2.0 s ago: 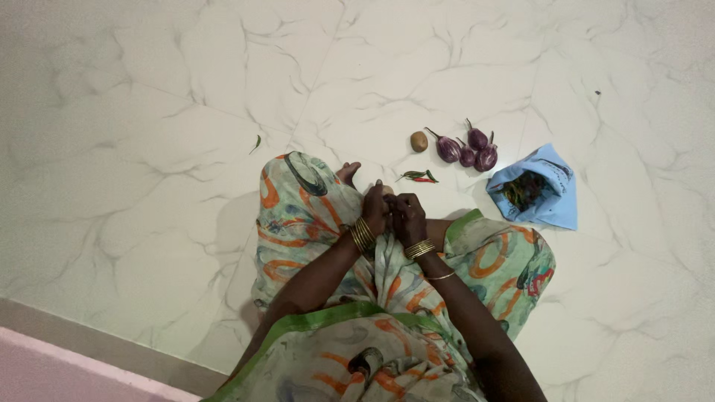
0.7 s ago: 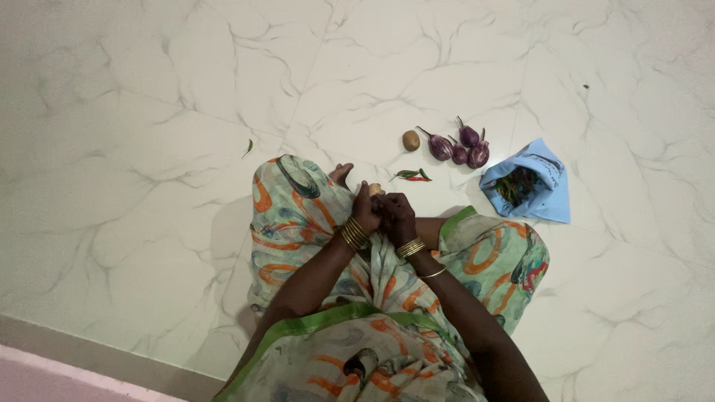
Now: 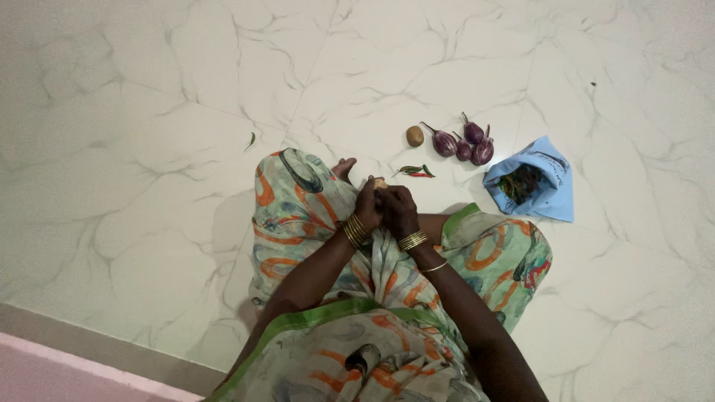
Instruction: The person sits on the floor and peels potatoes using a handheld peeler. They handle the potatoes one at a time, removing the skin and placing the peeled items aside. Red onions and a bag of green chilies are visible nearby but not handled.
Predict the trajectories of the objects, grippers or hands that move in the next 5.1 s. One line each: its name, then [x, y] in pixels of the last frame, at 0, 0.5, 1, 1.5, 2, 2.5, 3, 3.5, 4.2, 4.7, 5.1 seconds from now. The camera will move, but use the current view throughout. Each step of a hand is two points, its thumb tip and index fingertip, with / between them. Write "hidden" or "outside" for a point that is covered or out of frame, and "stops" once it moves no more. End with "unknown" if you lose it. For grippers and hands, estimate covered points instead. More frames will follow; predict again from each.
pale tan potato: [380, 185] [380, 188] [384, 194] [387, 199] [386, 200] [385, 202] [380, 192] [379, 189] [382, 204] [384, 203] [380, 191]
small dark blue peeler: [380, 198] [380, 198] [391, 192] [393, 189] [394, 188] [389, 192] [383, 199] [381, 195] [387, 195] [388, 194] [382, 200]
left hand: [373, 176]/[384, 179] [369, 176]/[384, 177] [374, 176]/[389, 181] [381, 179]/[391, 187] [382, 180]/[389, 184] [381, 181]/[390, 193] [372, 179]/[386, 184] stops
right hand: [384, 201]/[382, 190] [382, 207]/[380, 197] [395, 195]/[392, 186] [399, 192]/[396, 182] [397, 191]/[396, 185] [394, 195]/[392, 186] [386, 206]/[383, 196] [386, 200]/[384, 194] [392, 198]/[388, 189] [392, 195]/[390, 187] [388, 202]/[385, 194]

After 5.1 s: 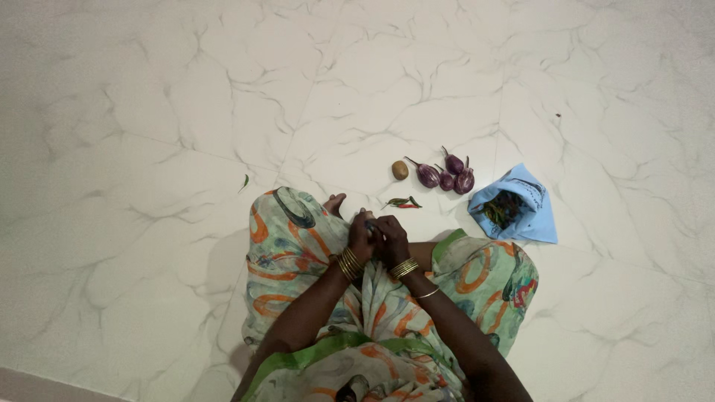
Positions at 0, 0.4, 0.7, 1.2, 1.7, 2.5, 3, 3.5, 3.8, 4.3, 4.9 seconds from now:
pale tan potato: [369, 219] [371, 220] [377, 221] [381, 225] [381, 231] [377, 229] stops
small dark blue peeler: [371, 226] [373, 223] [379, 211] [383, 214] [388, 223] [390, 221] [379, 222] stops
left hand: [363, 206]/[370, 213] [364, 204]/[372, 213] [377, 203]/[383, 207] [378, 205]/[385, 208] [383, 211]/[392, 219] [372, 215]/[379, 215] [369, 211]/[385, 215] [371, 211]/[382, 210] stops
right hand: [377, 228]/[373, 221] [379, 224]/[376, 218] [383, 212]/[380, 206] [389, 212]/[388, 208] [386, 237]/[389, 224] [392, 219]/[389, 214] [385, 224]/[382, 216] [384, 224]/[381, 217] [381, 227]/[379, 221] stops

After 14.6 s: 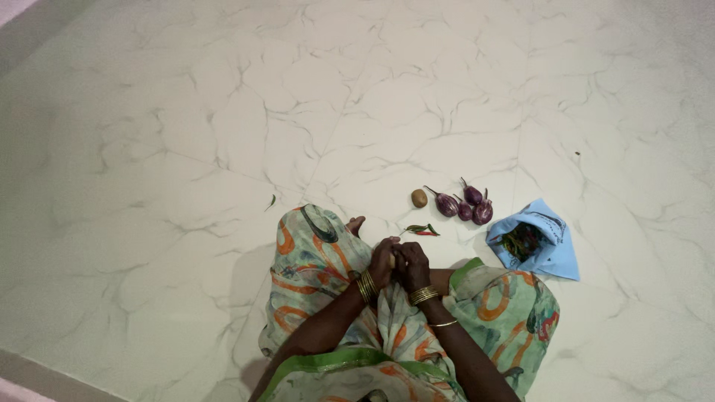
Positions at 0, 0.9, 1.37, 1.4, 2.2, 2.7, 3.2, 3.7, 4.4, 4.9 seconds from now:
pale tan potato: [394, 254] [393, 254] [393, 256] [393, 256] [388, 250] [394, 249] [396, 240] [410, 205] stops
small dark blue peeler: [398, 251] [399, 246] [395, 248] [396, 248] [399, 247] [406, 247] [411, 253] [423, 256] stops
left hand: [393, 235]/[402, 234] [390, 235]/[398, 241] [390, 235]/[399, 243] [391, 235]/[400, 243] [382, 235]/[391, 237] [405, 252]/[401, 241] [395, 224]/[393, 232] [419, 203]/[409, 187] [421, 213]/[423, 191] [446, 221]/[456, 209]
right hand: [398, 252]/[396, 245] [402, 247]/[400, 240] [401, 250]/[399, 242] [401, 250]/[400, 242] [400, 247]/[399, 240] [409, 245]/[407, 239] [413, 253]/[411, 246] [426, 257]/[424, 250] stops

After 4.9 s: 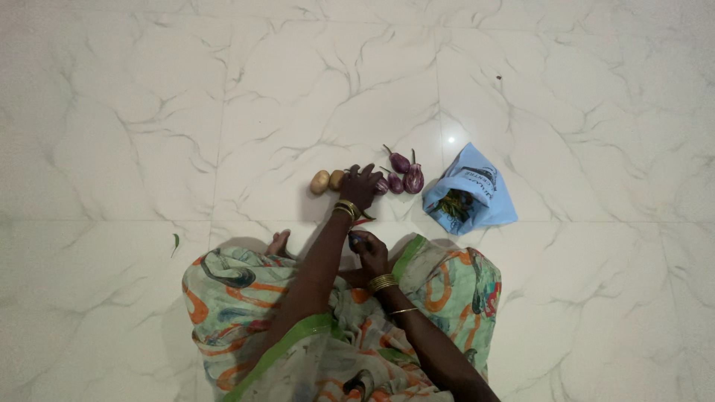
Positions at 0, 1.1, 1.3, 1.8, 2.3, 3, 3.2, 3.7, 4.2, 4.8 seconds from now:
striped purple eggplant: [377, 183] [402, 173] stops
light blue bag of chilies: [469, 192] [469, 192] [469, 192] [469, 192] [481, 196] [480, 210] [480, 208] [482, 211] [487, 198] [486, 188]
left hand: [374, 192]/[380, 175] [399, 185]/[403, 158] [398, 186]/[398, 156] [367, 226]/[367, 213] [360, 290]/[360, 279] [343, 276]/[344, 266] [345, 275]/[346, 265] [347, 273]/[349, 264] [346, 273]/[341, 250] [347, 269]/[348, 256]
right hand: [357, 241]/[353, 235] [360, 243]/[357, 231] [368, 233]/[362, 233] [439, 215]/[448, 213] [447, 194]/[457, 180] [473, 192]/[477, 181] [461, 205]/[464, 203] [470, 218]/[468, 220] [475, 193]/[489, 168] [454, 191]/[465, 173]

